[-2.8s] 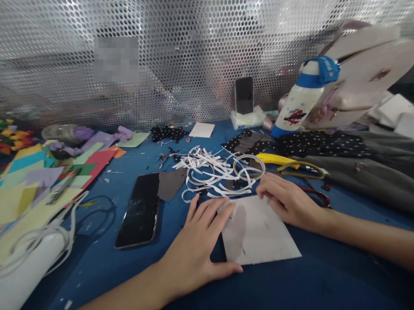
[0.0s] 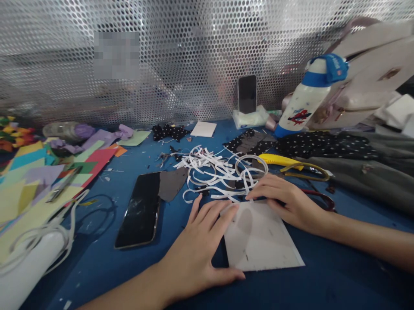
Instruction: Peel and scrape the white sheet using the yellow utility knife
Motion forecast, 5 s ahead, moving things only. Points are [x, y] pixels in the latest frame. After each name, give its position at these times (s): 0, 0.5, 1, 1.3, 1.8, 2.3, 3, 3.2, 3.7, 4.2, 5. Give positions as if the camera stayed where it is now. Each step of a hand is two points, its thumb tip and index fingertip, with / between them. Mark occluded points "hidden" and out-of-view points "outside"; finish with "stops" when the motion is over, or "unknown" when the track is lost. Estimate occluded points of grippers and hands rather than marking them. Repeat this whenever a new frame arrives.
white square sheet: [261, 236] [261, 236] [260, 236] [261, 235] [261, 234] [260, 234] [260, 234] [259, 236] [257, 236] [253, 234] [253, 234]
left hand: [249, 283]/[240, 209] [251, 283]/[241, 209] [251, 282]/[240, 208] [249, 280]/[240, 208] [249, 281]/[239, 208] [248, 279]/[239, 208] [249, 279]/[240, 208] [248, 286]/[242, 210] [243, 284]/[241, 211] [240, 279]/[240, 210] [240, 280]/[239, 209]
right hand: [266, 196]/[247, 200] [268, 203]/[243, 203] [266, 205]/[241, 206] [267, 204]/[241, 201] [272, 189]/[248, 183] [274, 192]/[255, 191] [272, 192]/[257, 192] [275, 190]/[261, 191] [281, 191]/[269, 195] stops

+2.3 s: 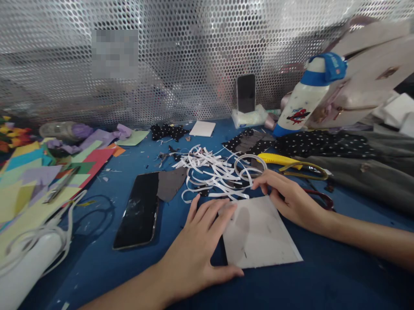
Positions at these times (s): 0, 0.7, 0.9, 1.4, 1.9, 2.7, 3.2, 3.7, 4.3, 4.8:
white square sheet: [259, 233] [260, 234] [259, 236] [256, 236] [253, 234] [253, 234] [253, 234] [256, 231] [248, 224] [247, 224]
left hand: [247, 279]/[238, 207] [248, 279]/[239, 207] [248, 285]/[241, 209] [243, 283]/[240, 210] [240, 278]/[239, 209] [239, 280]/[239, 209] [238, 277]/[239, 208] [244, 278]/[237, 208] [240, 265]/[236, 211] [241, 266]/[237, 210]
right hand: [274, 191]/[254, 191] [271, 192]/[256, 191] [274, 189]/[260, 191] [281, 190]/[269, 194] [283, 191]/[271, 196] [282, 189]/[271, 195] [281, 190]/[270, 198] [271, 186]/[263, 189] [268, 185]/[262, 181] [269, 185]/[264, 182]

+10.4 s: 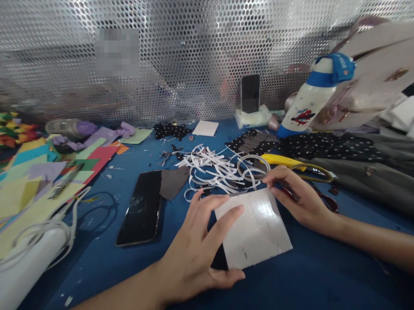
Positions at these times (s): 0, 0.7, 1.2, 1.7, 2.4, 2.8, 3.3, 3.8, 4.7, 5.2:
white square sheet: [252, 229] [252, 227] [254, 229] [252, 230] [252, 230] [252, 230] [239, 201] [237, 196] [295, 252] [300, 270]
white tape backing strip: hidden hidden hidden hidden hidden hidden hidden hidden [258, 237] [265, 267]
left hand: [245, 273]/[239, 209] [246, 273]/[239, 209] [247, 274]/[240, 209] [244, 275]/[237, 206] [243, 273]/[237, 203] [243, 272]/[237, 203] [230, 235]/[209, 180] [238, 243]/[202, 179] [254, 264]/[239, 191] [263, 295]/[238, 191]
right hand: [272, 187]/[264, 183] [272, 185]/[266, 180] [272, 185]/[268, 180] [264, 188]/[257, 183] [265, 189]/[255, 185] [267, 188]/[255, 186] [271, 188]/[260, 173] [273, 208]/[266, 205] [265, 194]/[260, 201] [261, 209]/[257, 215]

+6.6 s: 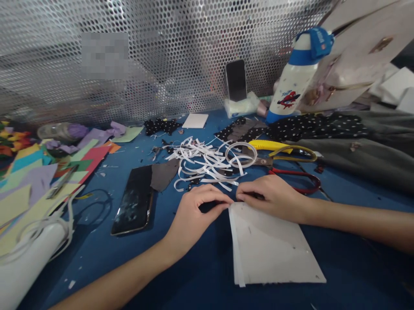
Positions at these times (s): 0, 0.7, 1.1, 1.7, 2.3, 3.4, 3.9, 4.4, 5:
white tape backing strip: [236, 246] [238, 250] [239, 251] [239, 251] [239, 255] hidden hidden [225, 297] hidden
left hand: [227, 203]/[236, 206] [228, 207]/[232, 209] [227, 208]/[230, 209] [227, 205]/[229, 209] [226, 214]/[230, 224] unknown

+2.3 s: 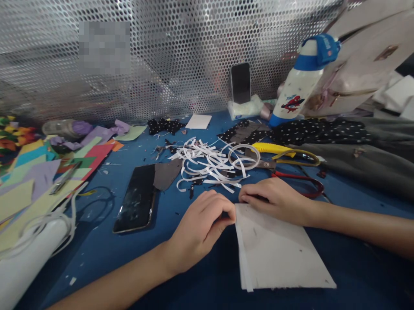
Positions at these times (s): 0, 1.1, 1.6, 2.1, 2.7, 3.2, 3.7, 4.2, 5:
white tape backing strip: [243, 257] hidden hidden [231, 298] hidden hidden hidden hidden hidden

